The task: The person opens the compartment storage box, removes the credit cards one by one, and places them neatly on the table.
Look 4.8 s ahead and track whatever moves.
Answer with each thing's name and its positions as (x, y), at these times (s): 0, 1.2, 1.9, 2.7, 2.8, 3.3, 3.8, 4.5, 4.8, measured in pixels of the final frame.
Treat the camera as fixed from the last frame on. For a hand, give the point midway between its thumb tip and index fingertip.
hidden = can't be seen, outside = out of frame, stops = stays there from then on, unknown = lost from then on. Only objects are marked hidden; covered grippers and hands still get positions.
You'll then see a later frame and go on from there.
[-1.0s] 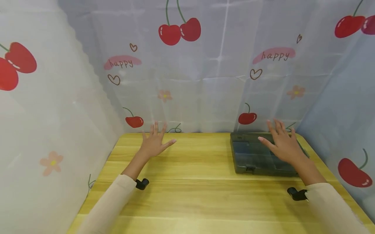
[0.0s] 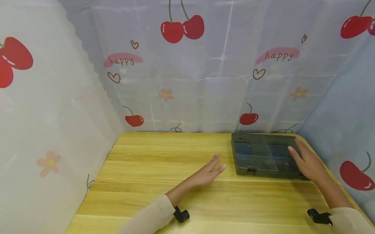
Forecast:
translucent gray compartment storage box: (270, 155) (271, 155) (265, 157) (252, 162) (250, 162) (237, 165) (224, 167) (211, 170) (210, 170)
blue credit card: hidden hidden (275, 153) (262, 159) (259, 160) (246, 164) (234, 166) (220, 169) (220, 169)
left hand: (224, 159) (240, 163) (232, 165) (216, 170) (214, 171) (200, 173) (186, 177) (172, 180) (171, 180)
right hand: (295, 144) (310, 159) (305, 163) (291, 168) (288, 169) (275, 172) (262, 174) (249, 177) (248, 176)

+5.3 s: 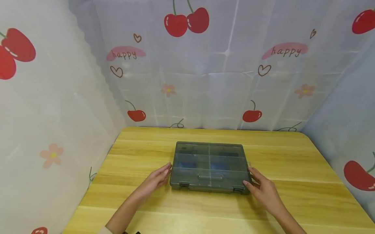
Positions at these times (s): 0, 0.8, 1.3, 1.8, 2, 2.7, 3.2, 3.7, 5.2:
left hand: (171, 166) (177, 154) (177, 154) unknown
right hand: (248, 174) (242, 185) (241, 191) (241, 192) (241, 193) (240, 197) (237, 191) (215, 186) (186, 187)

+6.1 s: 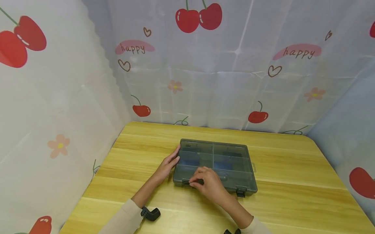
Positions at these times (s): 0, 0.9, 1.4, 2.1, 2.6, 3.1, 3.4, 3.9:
right hand: (191, 185) (191, 184) (191, 187) (192, 192) (191, 191) (190, 188) (192, 187) (215, 180)

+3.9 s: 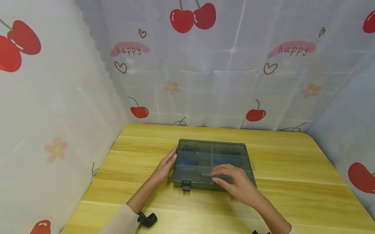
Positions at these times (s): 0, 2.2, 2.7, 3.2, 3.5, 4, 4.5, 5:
translucent gray compartment storage box: (212, 164) (213, 169) (213, 172) (212, 174) stops
blue credit card: (222, 163) (223, 169) (223, 172) (223, 177) stops
right hand: (213, 179) (255, 184) (259, 183) (262, 179) (263, 174) (264, 164) (264, 158) (265, 149)

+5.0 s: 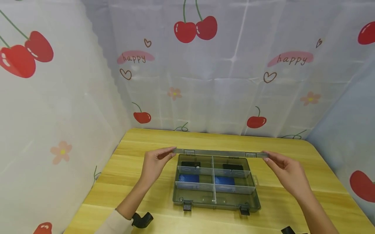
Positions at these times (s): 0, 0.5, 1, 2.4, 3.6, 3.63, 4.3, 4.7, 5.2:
left hand: (177, 151) (177, 143) (178, 137) (182, 145) (182, 149) (182, 149) (180, 151) (180, 150) (177, 154)
right hand: (265, 154) (266, 147) (263, 141) (251, 147) (246, 152) (246, 152) (245, 153) stops

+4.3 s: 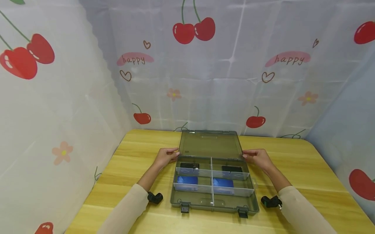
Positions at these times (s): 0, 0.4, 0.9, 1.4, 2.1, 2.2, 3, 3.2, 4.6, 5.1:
left hand: (180, 151) (180, 150) (177, 154) (176, 161) (177, 162) stops
right hand: (244, 153) (244, 153) (246, 155) (254, 153) (250, 157) (249, 159) (239, 174) (238, 176) stops

